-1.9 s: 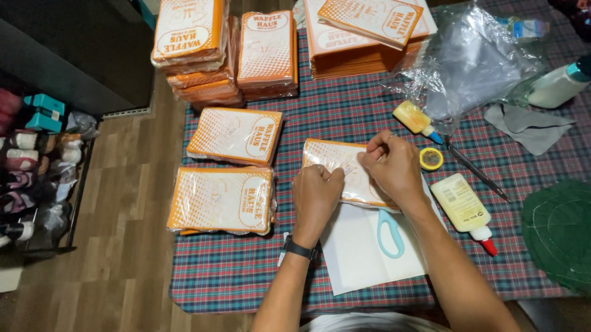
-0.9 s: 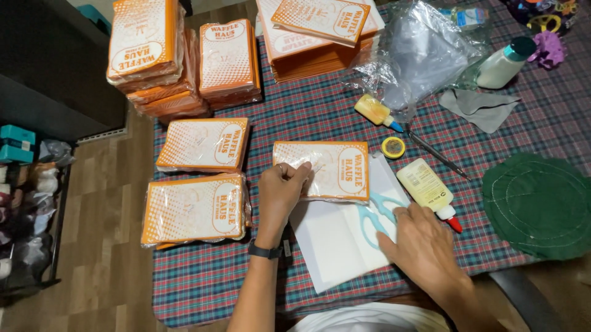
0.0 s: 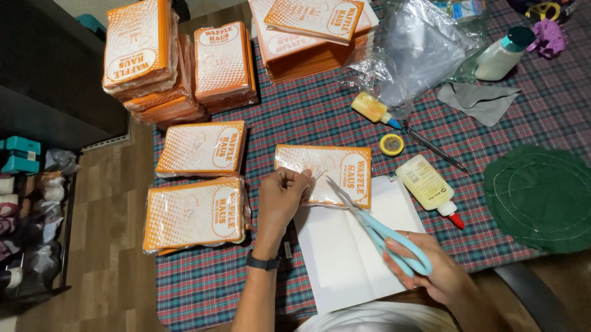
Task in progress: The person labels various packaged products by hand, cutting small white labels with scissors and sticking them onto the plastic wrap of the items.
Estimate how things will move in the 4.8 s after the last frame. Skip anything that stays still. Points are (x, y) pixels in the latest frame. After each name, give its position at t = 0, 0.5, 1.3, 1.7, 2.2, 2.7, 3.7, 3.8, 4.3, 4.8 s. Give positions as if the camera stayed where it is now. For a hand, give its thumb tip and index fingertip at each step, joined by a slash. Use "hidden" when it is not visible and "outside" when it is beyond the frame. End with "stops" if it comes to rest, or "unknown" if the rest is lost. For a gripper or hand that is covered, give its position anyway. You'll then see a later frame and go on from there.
light blue scissors: (371, 226) (355, 226) (393, 168) (374, 128) (360, 134) stops
wrapped orange Waffle Haus packet: (323, 176) (323, 176) (324, 173) (325, 170) (329, 170) (275, 136) (193, 146) stops
small clear tape roll: (286, 180) (286, 181) hidden hidden hidden hidden (221, 287) (222, 289) (233, 296) (242, 287)
left hand: (309, 171)/(300, 189) (308, 171)/(303, 188) (319, 191)/(312, 197) (316, 201)/(309, 195) (314, 213)/(312, 221) (273, 221)/(264, 195) (226, 278)/(222, 254) (228, 280)/(226, 263) (244, 277)/(239, 305) (250, 265)/(248, 280)
right hand: (388, 242)/(389, 260) (364, 236)/(366, 255) (389, 205)/(401, 185) (369, 167)/(386, 153) (344, 164)/(352, 144) (298, 113)/(303, 102) (244, 273)/(247, 272) (244, 272)/(247, 275) (251, 251)/(255, 256) (256, 242)/(264, 242)

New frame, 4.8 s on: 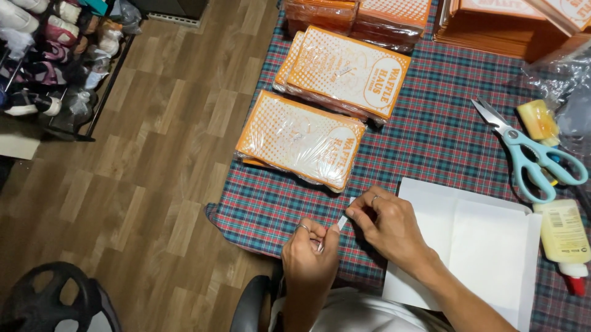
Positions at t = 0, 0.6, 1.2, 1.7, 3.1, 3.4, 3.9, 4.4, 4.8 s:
wrapped orange Waffle Haus packet: (394, 8) (394, 8) (394, 8) (394, 8) (469, 181) (467, 240) (441, 233) stops
small clear tape roll: (317, 246) (324, 244) (329, 243) (323, 231) (359, 224) (414, 238) (416, 230) (416, 234) (415, 236)
small white label: (342, 222) (341, 224) (343, 224) (350, 205) (394, 206) (415, 217) (445, 233) (433, 232) (436, 231)
left hand: (334, 229)/(326, 242) (331, 233)/(326, 247) (329, 233)/(327, 249) (343, 218)/(334, 231) (394, 217)/(378, 226) (442, 242)/(438, 247) (441, 238)/(427, 246) (426, 241)/(411, 255) (420, 236)/(405, 248)
right hand: (348, 209)/(354, 212) (348, 210)/(355, 215) (350, 210)/(355, 215) (366, 190)/(366, 194) (536, 252)/(540, 239) (551, 265)/(544, 258) (472, 229)/(470, 237) (446, 225)/(460, 232) (444, 225)/(460, 219)

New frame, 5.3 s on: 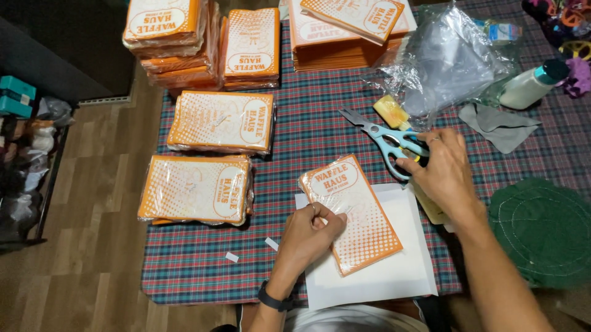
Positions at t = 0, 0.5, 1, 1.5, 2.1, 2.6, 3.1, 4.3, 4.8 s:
light blue scissors: (387, 140) (426, 159) (408, 270) (394, 270) (410, 179) stops
wrapped orange Waffle Haus packet: (351, 215) (351, 215) (351, 215) (351, 215) (351, 215) (351, 215) (351, 215) (299, 126) (229, 115)
yellow tape roll: (408, 155) (403, 205) hidden hidden hidden hidden hidden hidden hidden
small clear tape roll: (319, 221) hidden hidden hidden (330, 207) (351, 246) (339, 273) (286, 258) (216, 273)
small white label: (352, 211) (352, 211) (352, 211) (352, 211) (352, 211) (352, 211) (352, 211) (296, 124) (228, 117)
left hand: (344, 217)/(333, 230) (329, 218)/(320, 232) (337, 214)/(330, 228) (338, 216)/(332, 230) (344, 206)/(325, 209) (371, 245)/(362, 239) (362, 282)/(354, 266) (299, 258)/(292, 248) (228, 270)/(221, 261)
right hand: (401, 160)/(417, 137) (439, 191)/(431, 178) (440, 284)/(421, 273) (407, 293)/(415, 306) (506, 214)/(517, 192) (469, 251)/(467, 241) (361, 261)/(358, 262) (349, 122)/(347, 106) (269, 93)/(269, 82)

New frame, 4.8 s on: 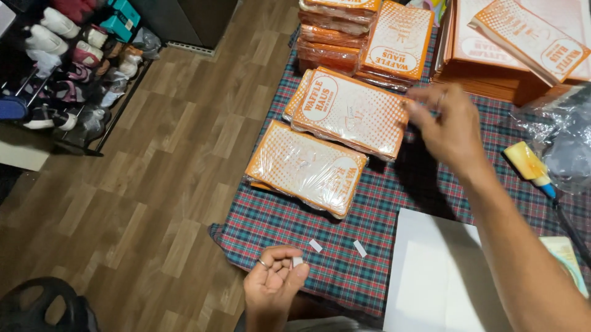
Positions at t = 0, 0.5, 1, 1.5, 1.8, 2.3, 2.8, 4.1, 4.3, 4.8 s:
small clear tape roll: (292, 266) (293, 268) (290, 269) (293, 273) (293, 273) (331, 289) (325, 267) (329, 249) (324, 254) (319, 248)
small white label: (360, 248) (354, 249) (350, 248) (343, 236) (343, 236) (343, 236) (343, 236) (345, 233) (352, 233) (355, 239)
left hand: (306, 267)/(300, 255) (304, 271)/(296, 257) (301, 271)/(296, 260) (304, 274)/(297, 266) (305, 275)/(297, 268) (344, 297)/(342, 279) (344, 262)/(330, 276) (333, 239)/(328, 248) (338, 240)/(328, 260) (337, 238)/(339, 244)
right hand: (409, 105)/(410, 94) (357, 260)/(361, 249) (358, 253)/(360, 251) (356, 246)/(350, 230) (357, 304)/(353, 283) (337, 275)/(340, 278) (353, 237)/(355, 242) (357, 224)/(362, 228) (365, 222)/(365, 224) (374, 209)/(372, 212)

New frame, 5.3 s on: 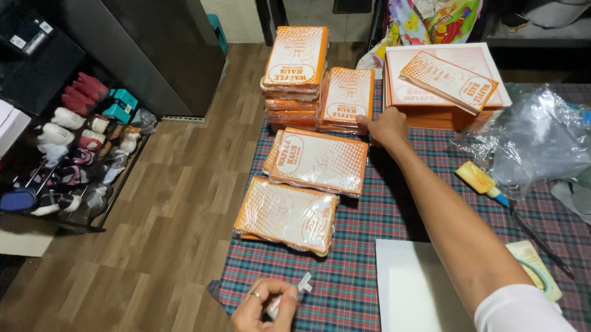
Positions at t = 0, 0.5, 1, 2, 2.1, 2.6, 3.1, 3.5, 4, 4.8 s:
light blue scissors: (531, 272) (531, 272) (531, 272) (531, 272) (531, 272) (531, 272) (531, 272) (500, 286) (567, 323) (451, 310)
wrapped orange Waffle Haus packet: (348, 96) (395, 124) (440, 225) (427, 238) stops
small clear tape roll: (276, 305) (285, 297) (357, 281) (409, 251) (410, 251) hidden hidden hidden hidden hidden
small white label: (305, 282) (312, 271) (388, 264) (434, 242) (434, 242) hidden hidden hidden hidden (431, 241)
left hand: (292, 291)/(293, 297) (301, 280)/(301, 287) (375, 268)/(375, 276) (416, 248)/(410, 253) (416, 248)/(410, 252) (423, 248)/(412, 255) (409, 251)/(406, 259) (405, 248)/(398, 263) (403, 240)/(397, 260) (411, 240)/(400, 261)
right hand: (357, 118)/(380, 128) (434, 112)/(447, 115) (491, 203)/(489, 200) (445, 232)/(450, 241) (444, 232)/(450, 241) (426, 244)/(446, 236) (539, 245)/(545, 243) (514, 326)/(539, 303) outside outside

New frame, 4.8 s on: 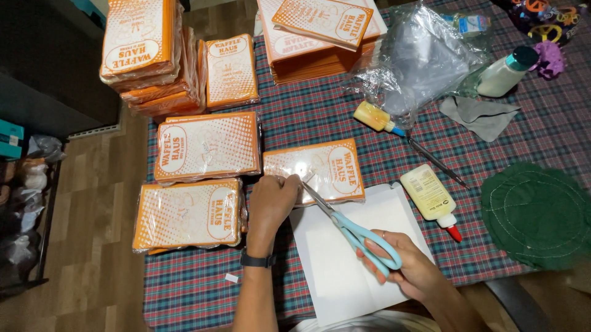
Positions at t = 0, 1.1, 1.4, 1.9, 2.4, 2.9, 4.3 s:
light blue scissors: (351, 229) (367, 228) (408, 198) (403, 183) stops
wrapped orange Waffle Haus packet: (313, 173) (313, 173) (313, 173) (313, 173) (313, 173) (313, 173) (278, 171)
small clear tape roll: hidden hidden hidden (277, 221) (250, 244) (252, 255) (172, 299)
left hand: (294, 181)/(283, 203) (292, 188)/(284, 211) (288, 176)/(282, 204) (274, 206)/(288, 220) (243, 232)/(258, 242) (249, 245)/(261, 248) (159, 290)/(176, 286)
right hand: (366, 241)/(358, 254) (382, 255)/(377, 256) (405, 229)/(430, 213) (325, 167)/(322, 165) (299, 178)/(318, 166) (262, 241)/(264, 238) (304, 138)/(308, 123)

